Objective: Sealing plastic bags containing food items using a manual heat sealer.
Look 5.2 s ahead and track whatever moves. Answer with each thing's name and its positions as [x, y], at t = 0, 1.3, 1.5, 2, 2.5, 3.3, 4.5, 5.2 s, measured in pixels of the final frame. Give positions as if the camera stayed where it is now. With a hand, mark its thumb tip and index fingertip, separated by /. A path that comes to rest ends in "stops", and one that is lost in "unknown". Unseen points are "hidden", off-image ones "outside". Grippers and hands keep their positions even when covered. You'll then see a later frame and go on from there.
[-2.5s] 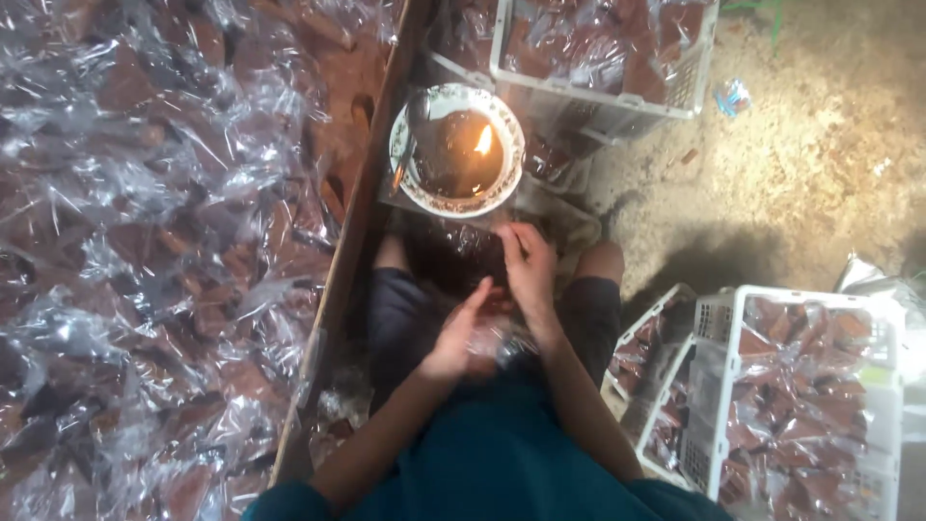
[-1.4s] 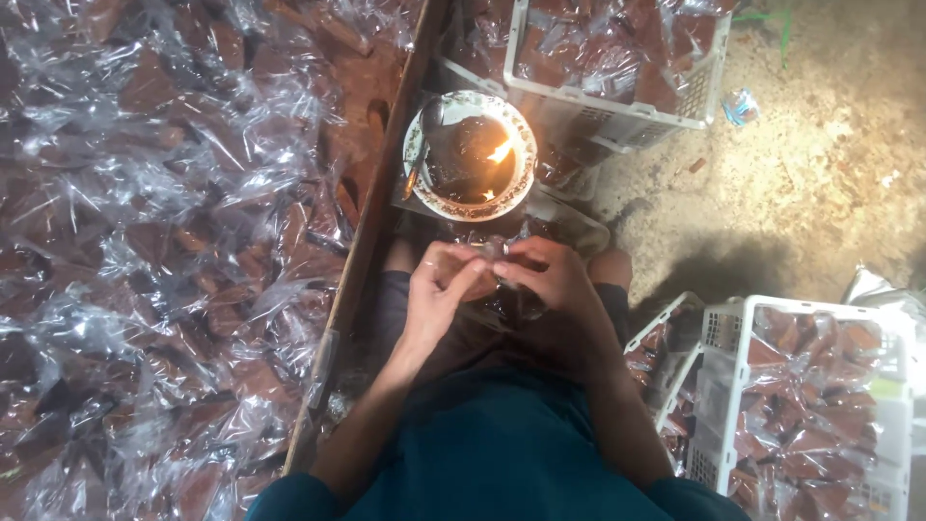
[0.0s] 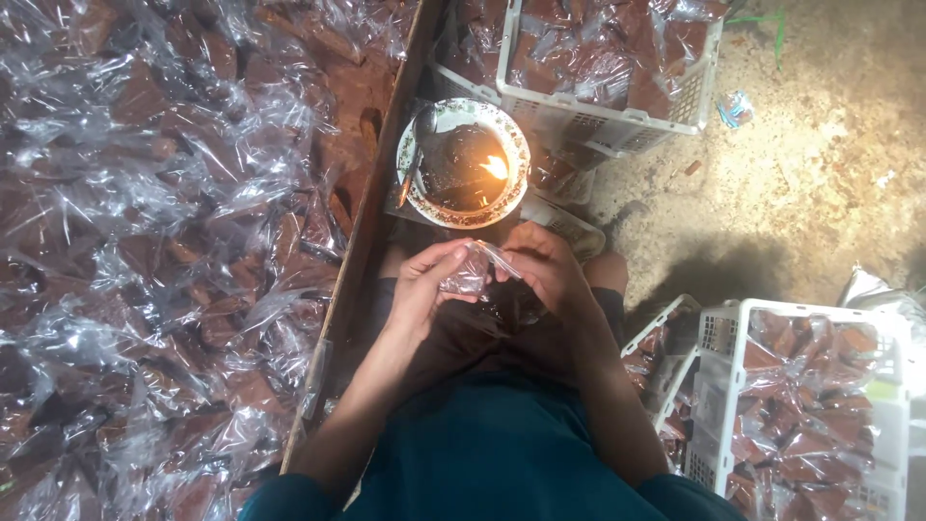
clear plastic bag with brown food wedge: [469, 272] [475, 242] [480, 264] hidden hidden hidden hidden hidden
clear plastic bag with brown food wedge: hidden hidden hidden hidden [242, 131] [483, 307] [462, 252] [483, 264]
left hand: [464, 255]/[466, 241] [456, 248]/[472, 245] [467, 256]/[473, 247] [210, 141]/[175, 126] [237, 135]/[235, 144] [496, 332]/[493, 328] [453, 219]/[469, 226] [475, 251]/[485, 255]
right hand: [500, 256]/[504, 249] [469, 232]/[465, 230] [484, 227]/[489, 205] [505, 297]/[502, 283] [476, 286]/[473, 271] [499, 258]/[500, 251] [458, 260]/[452, 273] [487, 222]/[477, 207]

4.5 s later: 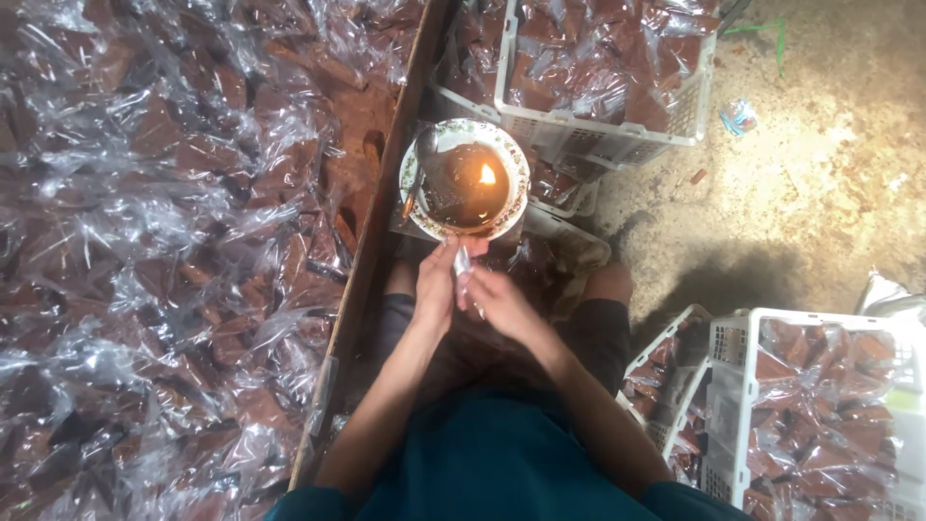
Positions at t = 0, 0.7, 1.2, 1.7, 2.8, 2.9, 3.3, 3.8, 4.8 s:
clear plastic bag with brown food wedge: [464, 268] [484, 279] hidden hidden hidden hidden hidden hidden hidden
clear plastic bag with brown food wedge: hidden hidden [283, 156] [470, 275] [496, 301] [493, 305] [488, 288] [498, 281] [485, 269]
left hand: [454, 236]/[471, 242] [477, 267]/[487, 270] [315, 181]/[278, 149] [479, 284]/[466, 257] [503, 306]/[505, 294] [507, 319]/[510, 301] [494, 288]/[489, 268] [481, 262]/[500, 271] [466, 260]/[476, 247]
right hand: [460, 275]/[455, 288] [487, 238]/[477, 223] [502, 309]/[510, 290] [503, 282]/[497, 254] [531, 271]/[526, 258] [524, 299]/[512, 298] [520, 266]/[527, 273] [499, 245]/[487, 247] [473, 259]/[475, 219]

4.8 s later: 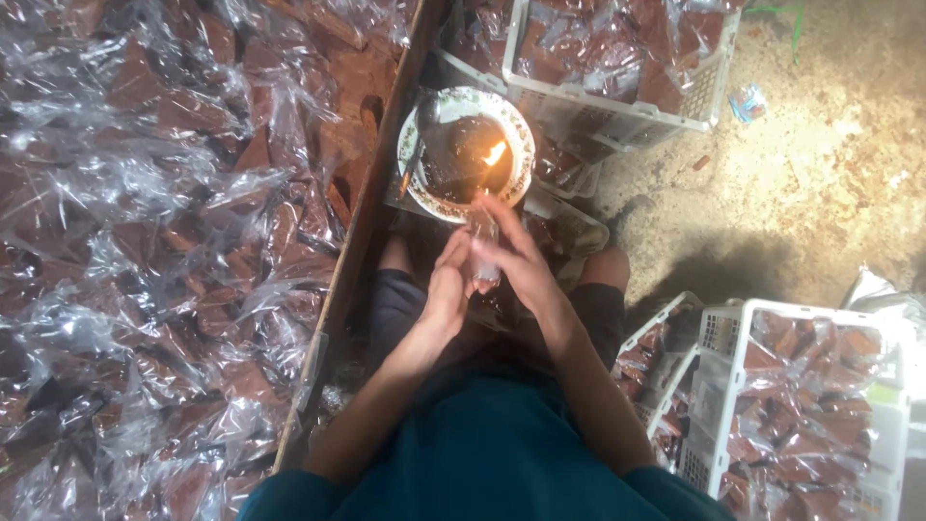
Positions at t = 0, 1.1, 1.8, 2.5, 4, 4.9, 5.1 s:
clear plastic bag with brown food wedge: hidden [370, 246] [478, 273] [473, 280] [505, 260] hidden hidden
left hand: [463, 239]/[474, 226] [371, 233]/[362, 237] [467, 270]/[476, 269] [485, 278]/[479, 261] [333, 164]/[293, 147] [485, 282]/[481, 282] [483, 308]/[481, 302]
right hand: [472, 239]/[475, 197] [458, 315]/[453, 283] [502, 264]/[529, 231] [499, 263]/[496, 263] [502, 281]/[509, 246] [480, 258]/[479, 248] [511, 280]/[506, 271]

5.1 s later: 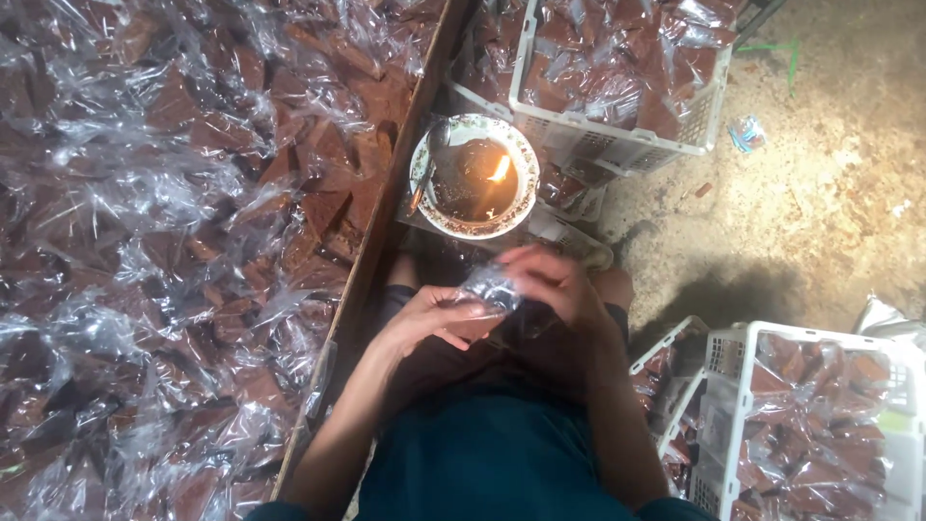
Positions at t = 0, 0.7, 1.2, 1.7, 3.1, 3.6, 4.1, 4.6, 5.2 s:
clear plastic bag with brown food wedge: [480, 304] [469, 284] [480, 254] [471, 234] hidden hidden hidden hidden hidden
clear plastic bag with brown food wedge: hidden hidden hidden hidden [478, 300] [482, 313] [476, 299] [472, 267] [474, 241]
left hand: [485, 315]/[483, 310] [475, 285]/[472, 271] [475, 248]/[484, 257] [458, 252]/[468, 246] [486, 295]/[489, 299] [504, 316]/[493, 313] [483, 308]/[482, 298] [462, 266]/[467, 259] [447, 233]/[460, 229]
right hand: [512, 288]/[507, 280] [494, 272]/[488, 270] [484, 230]/[474, 229] [475, 234]/[474, 217] [489, 249]/[492, 274] [490, 253]/[495, 273] [503, 288]/[491, 278] [505, 275]/[498, 242] [478, 245]/[468, 251]

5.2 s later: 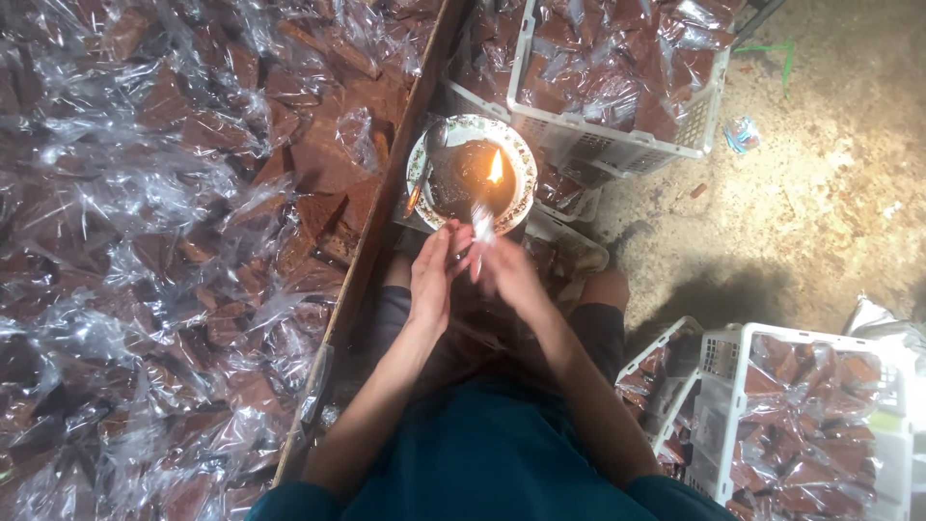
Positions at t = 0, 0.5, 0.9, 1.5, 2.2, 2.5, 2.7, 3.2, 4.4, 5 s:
clear plastic bag with brown food wedge: [475, 240] [479, 269] hidden hidden hidden hidden hidden hidden hidden hidden
clear plastic bag with brown food wedge: hidden hidden hidden [232, 201] [470, 255] [469, 262] [480, 278] [475, 302] [474, 238] hidden
left hand: [447, 232]/[460, 227] [465, 260]/[484, 256] [373, 210]/[379, 208] [262, 201]/[256, 200] [450, 256]/[434, 239] [466, 268]/[449, 248] [478, 281]/[469, 264] [485, 324]/[489, 307] [462, 250]/[477, 249] [296, 220]/[282, 188]
right hand: [478, 244]/[468, 250] [474, 248]/[468, 230] [510, 288]/[504, 274] [496, 320]/[489, 313] [475, 261]/[485, 232] [537, 232]/[537, 232] [484, 268]/[489, 264] [513, 302]/[505, 285] [487, 226]/[479, 215] [521, 298]/[518, 282]

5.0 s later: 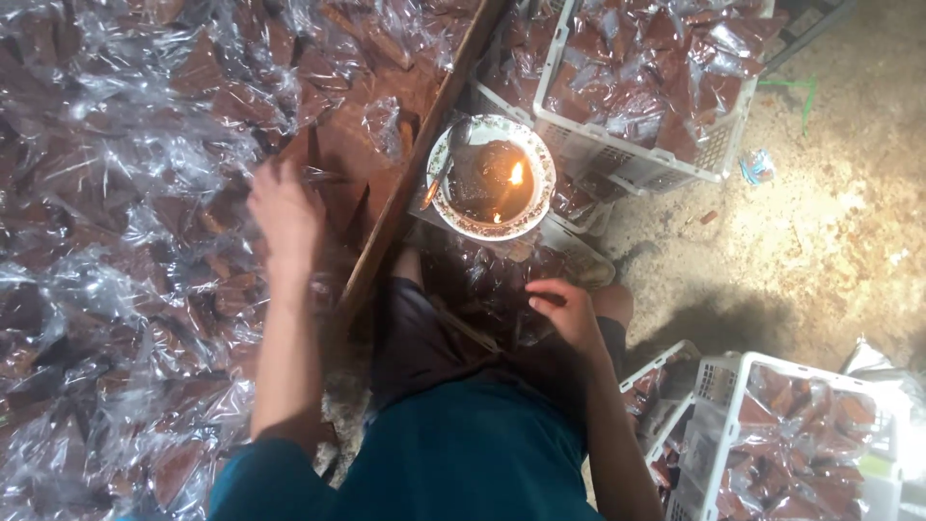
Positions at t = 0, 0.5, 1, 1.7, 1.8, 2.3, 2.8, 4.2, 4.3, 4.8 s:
clear plastic bag with brown food wedge: hidden [263, 168] [482, 302] [481, 283] [490, 289] [496, 317] [483, 324] [510, 219] [502, 245] [507, 282]
left hand: [312, 201]/[301, 168] [300, 178]/[293, 175] [465, 275]/[462, 227] [482, 272]/[470, 278] [486, 277]/[479, 276] [504, 349]/[500, 348] [497, 329]/[498, 318] [492, 265]/[514, 279] [482, 260]/[502, 268] [459, 276]/[460, 263]
right hand: [525, 301]/[524, 285] [492, 318]/[486, 308] [483, 268]/[474, 257] [515, 272]/[511, 279] [526, 262]/[520, 262] [522, 282]/[535, 234] [511, 305]/[498, 288] [509, 214]/[493, 227] [500, 236]/[482, 251] [496, 283]/[503, 301]

